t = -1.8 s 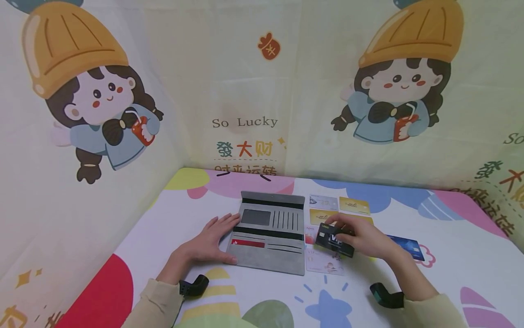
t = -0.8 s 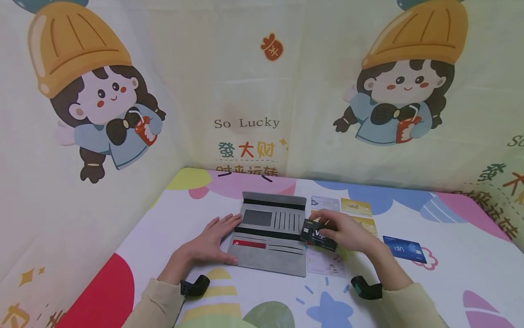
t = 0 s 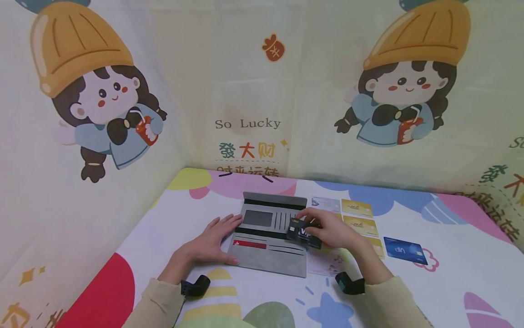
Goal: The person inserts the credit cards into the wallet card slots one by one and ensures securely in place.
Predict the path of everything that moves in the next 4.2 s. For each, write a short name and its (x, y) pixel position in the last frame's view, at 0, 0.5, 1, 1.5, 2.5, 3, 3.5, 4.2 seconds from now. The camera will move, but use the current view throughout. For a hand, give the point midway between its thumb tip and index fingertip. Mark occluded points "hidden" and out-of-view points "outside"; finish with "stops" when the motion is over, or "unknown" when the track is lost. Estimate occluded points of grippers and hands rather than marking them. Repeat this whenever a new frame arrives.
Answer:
black VIP card: (304, 232) (298, 231) (287, 229) (276, 230) (263, 228) (256, 228) (252, 230) (251, 231)
right hand: (301, 227) (294, 225) (282, 223) (271, 225) (257, 222) (252, 222) (248, 223) (247, 224)

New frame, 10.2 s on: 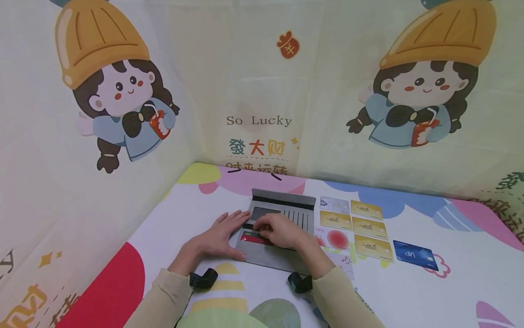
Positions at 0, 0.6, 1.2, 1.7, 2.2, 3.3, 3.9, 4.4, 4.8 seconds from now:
right hand: (255, 233) (257, 231) (258, 232) (263, 230) (269, 229) (293, 229) (306, 232) (316, 242) (323, 252)

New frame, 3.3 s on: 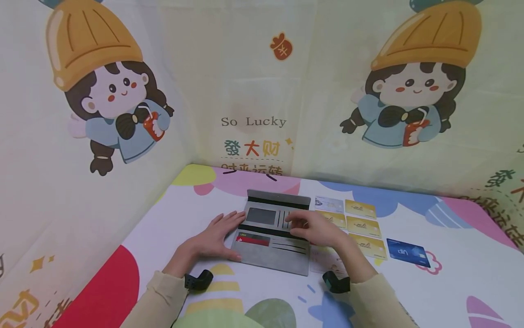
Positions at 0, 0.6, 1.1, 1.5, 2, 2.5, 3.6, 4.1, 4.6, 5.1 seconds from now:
right hand: (288, 229) (301, 231) (311, 241) (317, 251) (321, 261) (322, 265) (322, 264) (320, 264) (321, 261) (323, 258)

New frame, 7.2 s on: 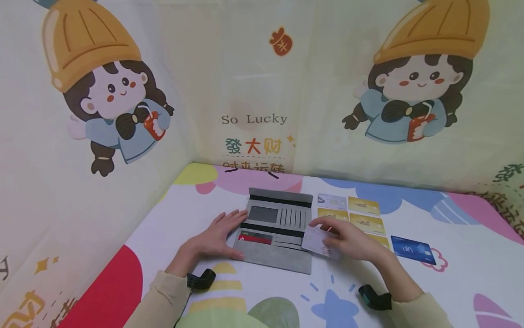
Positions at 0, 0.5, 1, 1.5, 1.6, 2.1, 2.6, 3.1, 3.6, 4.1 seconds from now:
pale lilac card: (322, 242) (309, 235) (300, 230) (293, 226) (291, 225) (285, 224) (278, 222) (270, 222) (264, 221) (259, 221)
right hand: (317, 236) (306, 228) (297, 223) (290, 220) (288, 219) (281, 217) (274, 216) (266, 215) (260, 214) (255, 214)

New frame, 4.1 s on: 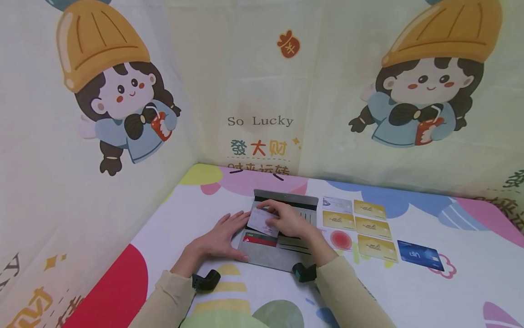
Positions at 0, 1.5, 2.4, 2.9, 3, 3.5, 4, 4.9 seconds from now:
pale lilac card: (264, 222) (262, 226) (262, 228) (261, 229) (262, 230) stops
right hand: (261, 216) (258, 224) (259, 226) (256, 228) (256, 229) (255, 230) stops

